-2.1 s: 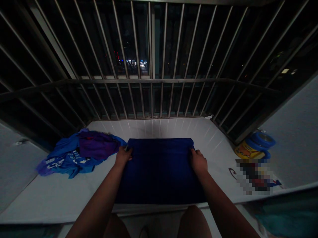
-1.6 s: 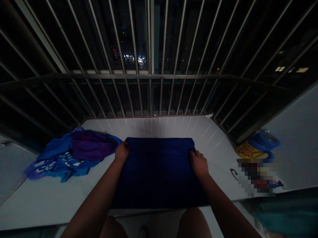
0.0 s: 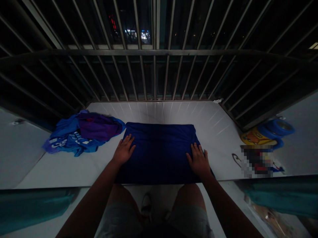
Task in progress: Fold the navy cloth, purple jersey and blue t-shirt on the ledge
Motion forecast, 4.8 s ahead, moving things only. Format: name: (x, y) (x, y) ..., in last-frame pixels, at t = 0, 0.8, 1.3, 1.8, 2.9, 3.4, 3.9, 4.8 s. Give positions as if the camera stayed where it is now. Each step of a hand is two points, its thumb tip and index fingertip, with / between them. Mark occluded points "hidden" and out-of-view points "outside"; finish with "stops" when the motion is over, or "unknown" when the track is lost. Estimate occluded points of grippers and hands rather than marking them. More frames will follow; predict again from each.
navy cloth: (161, 152) (160, 150) (160, 150) (162, 152) (161, 145) (162, 147) (163, 153) (163, 153)
left hand: (134, 146)/(134, 138) (134, 136)/(135, 130) (137, 132)/(138, 128) (132, 130)/(133, 128) (125, 137)/(131, 134) (138, 132)/(140, 127) (135, 145)/(132, 137) (133, 152)/(130, 143)
right hand: (187, 154)/(191, 145) (186, 139)/(187, 130) (184, 139)/(185, 133) (191, 125)/(192, 126) (192, 139)/(186, 135) (177, 138)/(176, 130) (181, 142)/(182, 134) (183, 148)/(183, 139)

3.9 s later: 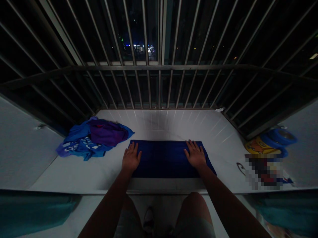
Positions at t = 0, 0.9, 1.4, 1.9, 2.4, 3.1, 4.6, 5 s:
navy cloth: (166, 159) (166, 159) (165, 161) (166, 157) (167, 154) (166, 164) (176, 159) (161, 161)
left hand: (140, 151)/(137, 144) (138, 158)/(136, 149) (139, 157)/(136, 146) (139, 151)/(139, 148) (129, 160)/(134, 158) (136, 164)/(138, 158) (127, 157)/(127, 160) (126, 158)/(126, 161)
right hand: (185, 149)/(186, 141) (187, 155)/(187, 146) (186, 156)/(187, 144) (188, 151)/(187, 146) (200, 160)/(196, 157) (196, 164)/(193, 159) (207, 149)/(211, 150) (142, 160)/(140, 156)

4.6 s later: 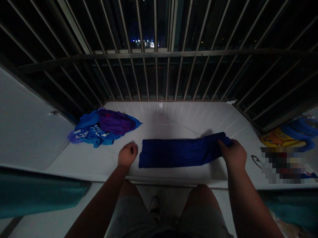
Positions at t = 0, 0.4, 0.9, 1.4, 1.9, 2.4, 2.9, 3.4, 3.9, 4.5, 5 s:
navy cloth: (183, 151) (167, 150) (158, 154) (156, 155) (156, 155) (157, 153) (158, 153) (181, 155) (180, 154) (180, 155) (193, 145)
left hand: (136, 146)/(135, 149) (134, 146)/(135, 149) (134, 145)/(134, 150) (138, 145)/(134, 153) (138, 143)/(136, 148) (143, 143)/(145, 141) (149, 152)/(147, 143) (147, 150)/(146, 143) (149, 151)/(146, 143) (149, 152)/(147, 146) (177, 158)/(181, 162)
right hand: (219, 140)/(223, 141) (151, 148)/(148, 144) (136, 171)/(135, 154) (175, 167)/(167, 158) (174, 166)/(167, 160) (171, 166)/(168, 158) (165, 150)/(165, 139) (190, 158)/(189, 148) (192, 160)/(191, 150) (193, 160)/(191, 150) (205, 145)/(202, 137)

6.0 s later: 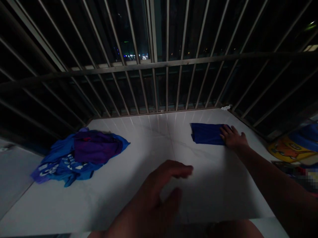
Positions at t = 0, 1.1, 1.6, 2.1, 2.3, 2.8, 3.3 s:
purple jersey with red-striped sleeve: (97, 147) (160, 140) (156, 144) (158, 148) (156, 148) (155, 159) (160, 164)
left hand: (164, 183)/(167, 170) (142, 134)/(144, 134) (142, 135)/(139, 132) (146, 135)/(149, 134) (141, 134)/(145, 133) (150, 137)/(152, 135) (154, 141)/(153, 140)
right hand: (221, 134)/(220, 129) (166, 147)/(164, 133) (169, 144)/(165, 143) (160, 144)/(160, 136) (160, 144)/(160, 142) unknown

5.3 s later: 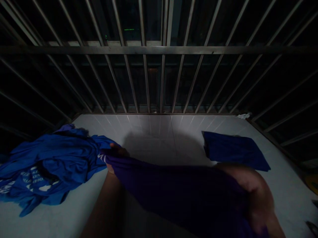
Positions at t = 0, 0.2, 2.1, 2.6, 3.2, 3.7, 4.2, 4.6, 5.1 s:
purple jersey with red-striped sleeve: (184, 197) (166, 173) (177, 199) (213, 219) (164, 186) (159, 178) (162, 178) (158, 181) (154, 181)
left hand: (115, 143)/(126, 142) (123, 137)/(120, 133) (151, 160)/(158, 159) unknown
right hand: (203, 172)/(193, 162) (200, 134)/(203, 125) unknown

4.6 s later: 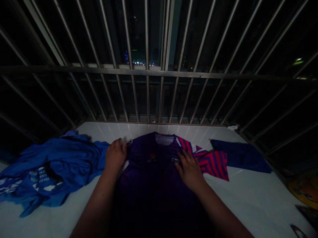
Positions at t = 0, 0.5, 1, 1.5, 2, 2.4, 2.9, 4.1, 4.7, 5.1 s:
purple jersey with red-striped sleeve: (155, 185) (151, 187) (156, 192) (156, 192) (163, 190) (163, 192) (162, 188) (159, 189) (155, 193) (155, 192)
left hand: (126, 144)/(122, 140) (105, 148)/(107, 144) (134, 195)/(138, 178) (138, 214)/(140, 196) (175, 135)/(177, 138) (175, 145)/(181, 146) (174, 142)/(175, 142) (172, 143)/(172, 138) (112, 120)/(126, 114) (140, 117)/(148, 118)
right hand: (178, 161)/(179, 152) (167, 166)/(170, 154) (177, 192)/(178, 173) (197, 196)/(193, 182) (201, 151)/(202, 148) (210, 153)/(211, 157) (215, 152)/(215, 155) (207, 168)/(205, 169) (186, 174)/(185, 171) (180, 182)/(178, 176)

